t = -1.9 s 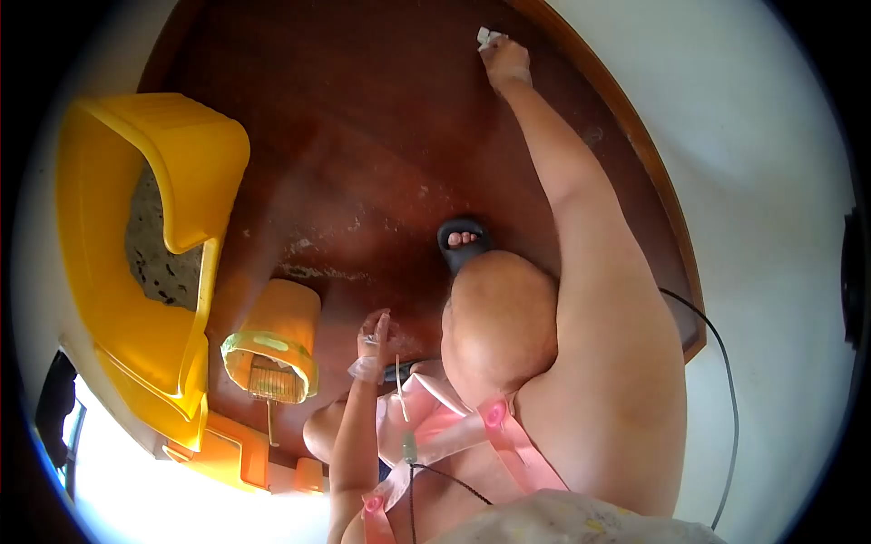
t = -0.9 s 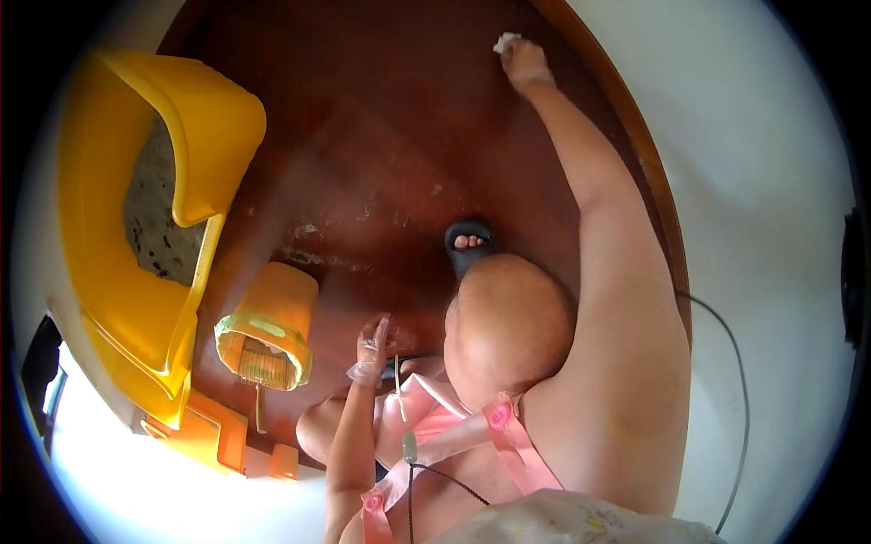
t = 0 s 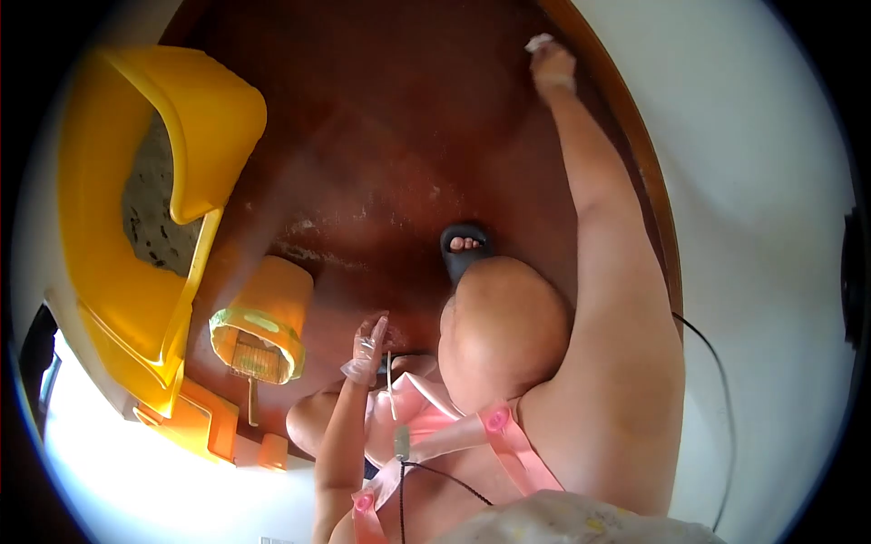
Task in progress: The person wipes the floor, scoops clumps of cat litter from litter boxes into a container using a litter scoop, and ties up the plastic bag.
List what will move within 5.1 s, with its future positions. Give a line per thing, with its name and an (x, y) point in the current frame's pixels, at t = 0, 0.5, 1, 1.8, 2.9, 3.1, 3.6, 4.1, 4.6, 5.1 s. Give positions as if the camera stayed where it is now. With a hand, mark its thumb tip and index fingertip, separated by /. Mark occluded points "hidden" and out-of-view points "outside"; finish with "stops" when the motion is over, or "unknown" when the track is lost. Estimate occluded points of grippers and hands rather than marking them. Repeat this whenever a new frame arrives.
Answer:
crumpled white wipe: (539, 42) (523, 71) (248, 266) (270, 296) (270, 296) (270, 296) (270, 296) hidden hidden hidden
small bin with yellow bag liner: (263, 321) (263, 321) (263, 321) (263, 321) (263, 321) (263, 321) (264, 332) (274, 343) (278, 330) (272, 333)
metal litter scoop with wooden handle: (255, 367) (255, 367) (255, 367) (255, 367) (308, 206) (363, 183) (358, 200) (355, 200) (315, 257) (265, 336)
left hand: (385, 319)/(389, 315) (372, 340)/(370, 330) (381, 381)/(380, 363) (375, 403)/(373, 391) (295, 418)/(294, 408) (235, 372)/(250, 359) (228, 379)/(248, 352) (233, 371)/(249, 363) stops
right hand: (536, 49)/(537, 44) (512, 87)/(512, 79) (236, 353)/(230, 351) (224, 409)/(231, 394) (306, 246)/(306, 226) (368, 206)/(374, 189) (367, 220)/(367, 203) (362, 220)/(361, 204) (320, 286)/(318, 268) (255, 369)/(265, 353)

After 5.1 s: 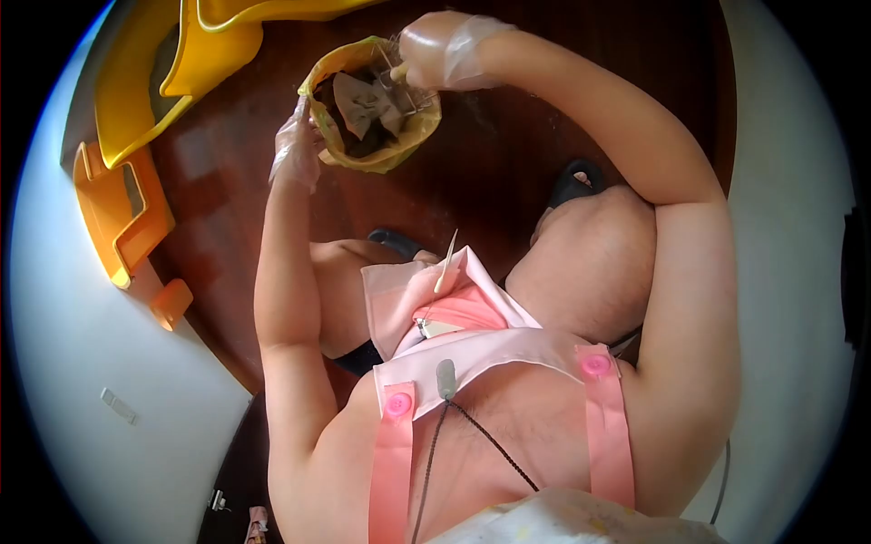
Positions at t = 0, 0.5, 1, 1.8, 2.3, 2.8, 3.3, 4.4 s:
small bin with yellow bag liner: (370, 105) (323, 117) (344, 103) (346, 99) (345, 98) (347, 99) (343, 102) (337, 101)
metal litter scoop with wooden handle: (404, 79) (536, 60) (531, 61) (483, 67) (441, 65) (409, 69) (502, 40) (419, 72)
left hand: (306, 98)/(320, 110) (259, 114)/(273, 119) (359, 70)/(350, 85) (364, 65)/(359, 84) (370, 64)/(362, 85) (366, 69)/(362, 87) (361, 67)/(360, 83) (367, 65)/(369, 81)
right hand: (412, 69)/(438, 69) (560, 50)/(562, 53) (548, 55)/(555, 64) (521, 70)/(519, 63) (471, 63)/(480, 64) (429, 69)/(437, 67) (531, 29)/(535, 31) (449, 63)/(443, 66)

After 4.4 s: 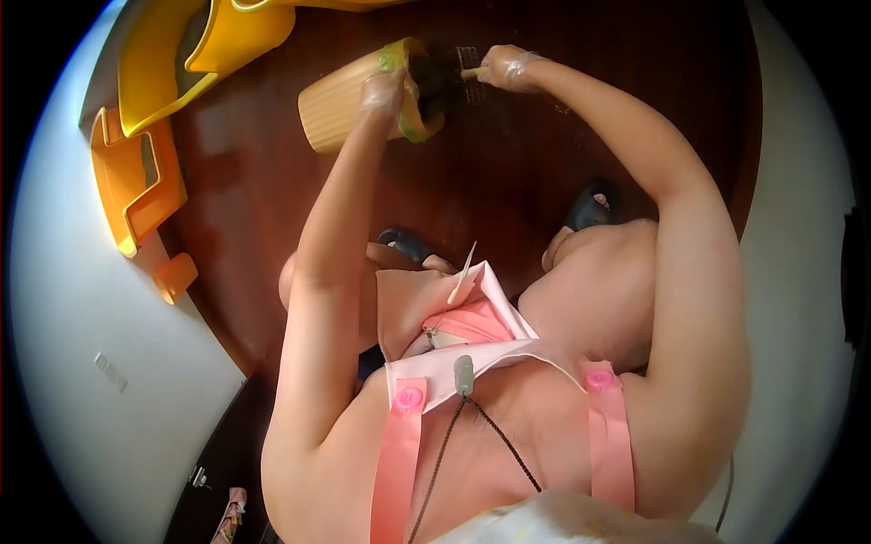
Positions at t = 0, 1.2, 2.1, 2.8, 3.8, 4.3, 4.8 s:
small bin with yellow bag liner: (369, 95) (295, 133) (295, 131) (297, 141) (291, 130) stops
metal litter scoop with wooden handle: (456, 76) (399, 26) (484, 67) (442, 227) (436, 95) (509, 89) (516, 145)
left hand: (403, 63)/(403, 79) (236, 151)/(254, 140) (237, 148)/(255, 138) stops
right hand: (488, 71)/(481, 73) (428, 12)/(450, 4) (513, 81)/(522, 71) (477, 248)/(476, 243) (441, 92)/(465, 82) (531, 87)/(546, 85) (530, 148)/(542, 132)

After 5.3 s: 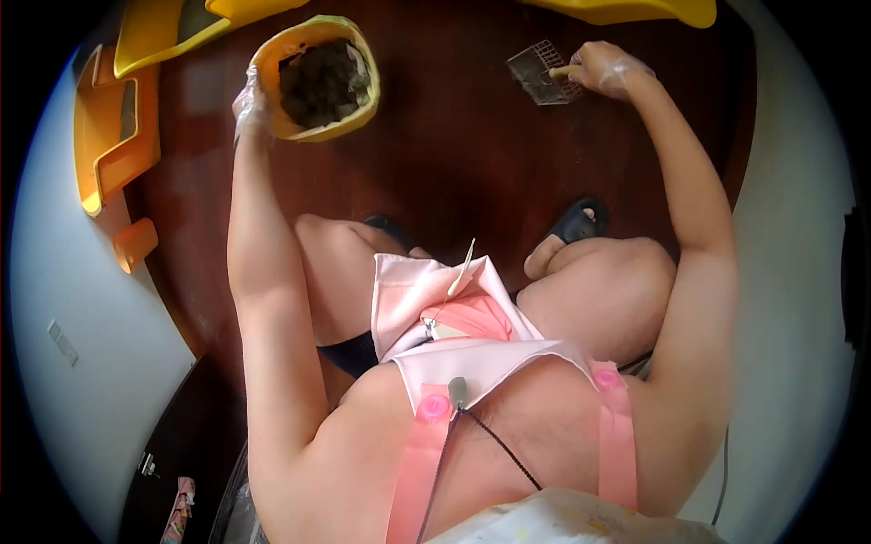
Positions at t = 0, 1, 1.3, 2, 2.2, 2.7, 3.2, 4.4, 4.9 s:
small bin with yellow bag liner: (316, 79) (402, 65) (411, 60) (419, 60) (415, 63) (415, 52) stops
metal litter scoop with wooden handle: (544, 72) (725, 20) (662, 15) (624, 29) (583, 16) outside outside outside outside
left hand: (255, 64)/(269, 85) (321, 44)/(350, 52) (326, 46)/(355, 45) (334, 44)/(353, 47) (331, 48)/(351, 52) (334, 40)/(359, 43) (330, 39)/(364, 40) (329, 40)/(358, 47) (333, 51)/(360, 57)
right hand: (572, 74)/(583, 76) (757, 32)/(762, 38) (693, 38)/(692, 39) (641, 40)/(647, 40) (606, 28)/(613, 31) (543, 7)/(550, 11) outside outside outside

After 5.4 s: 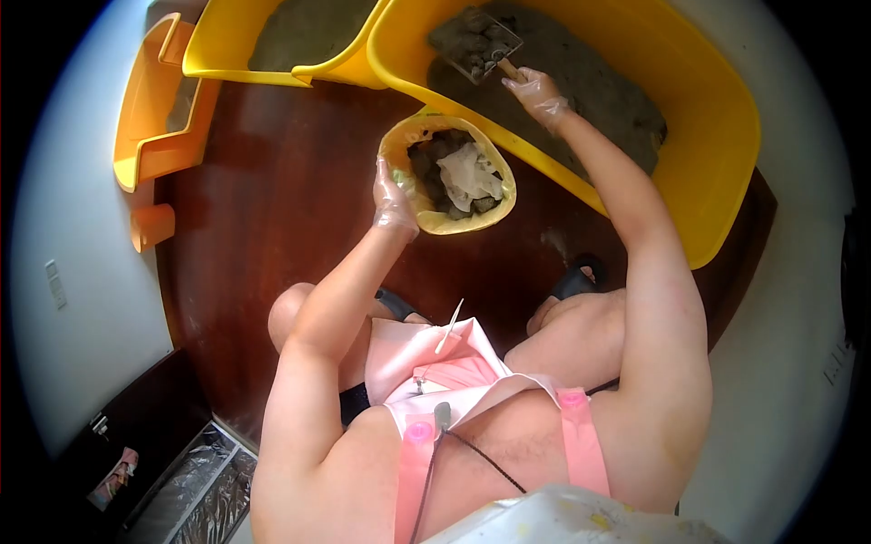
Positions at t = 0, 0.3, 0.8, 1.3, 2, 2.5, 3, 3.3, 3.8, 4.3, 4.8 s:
metal litter scoop with wooden handle: (480, 46) (489, 51) (555, 84) (516, 104) (454, 127) (611, 159) (583, 116) (546, 63) (539, 38) (505, 15) (488, 25)
left hand: (381, 153)/(410, 150) (384, 147)/(409, 145) (385, 154)/(418, 149) (380, 166)/(410, 171) (384, 166)/(415, 169) (383, 163)/(408, 165) (390, 157)/(417, 154) (390, 159)/(414, 156) (395, 161)/(406, 157) (390, 148)/(423, 150) (412, 165)/(420, 153)
right hand: (502, 80)/(511, 85) (516, 86)/(528, 88) (595, 100)/(605, 99) (588, 118)/(618, 125) (512, 157)/(524, 147) (625, 160)/(639, 166) (591, 130)/(596, 134) (562, 83)/(564, 86) (552, 57)/(559, 69) (520, 36)/(528, 43) (509, 46)/(514, 49)

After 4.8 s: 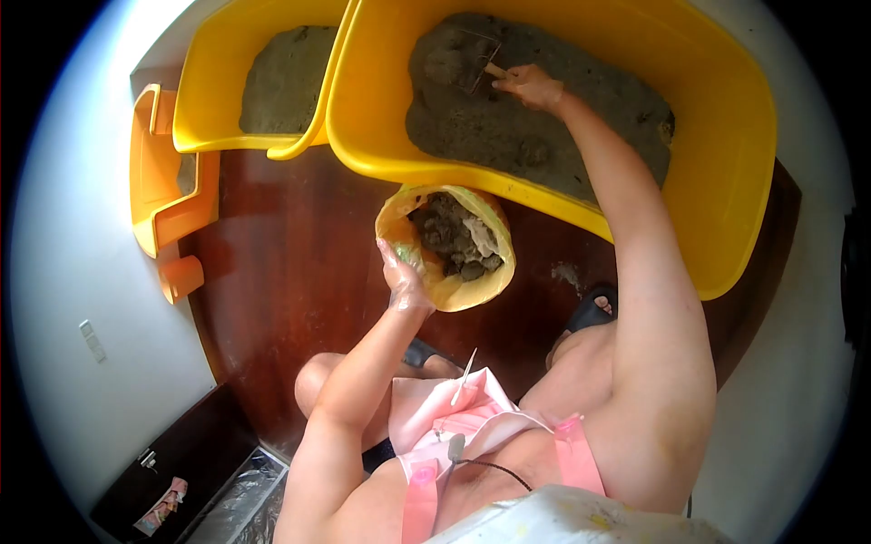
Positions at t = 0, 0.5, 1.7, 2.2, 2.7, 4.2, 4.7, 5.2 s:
metal litter scoop with wooden handle: (465, 61) (470, 52) hidden hidden hidden (431, 229) (589, 156) (517, 138)
left hand: (405, 245)/(415, 223) (377, 238)/(410, 232) unknown

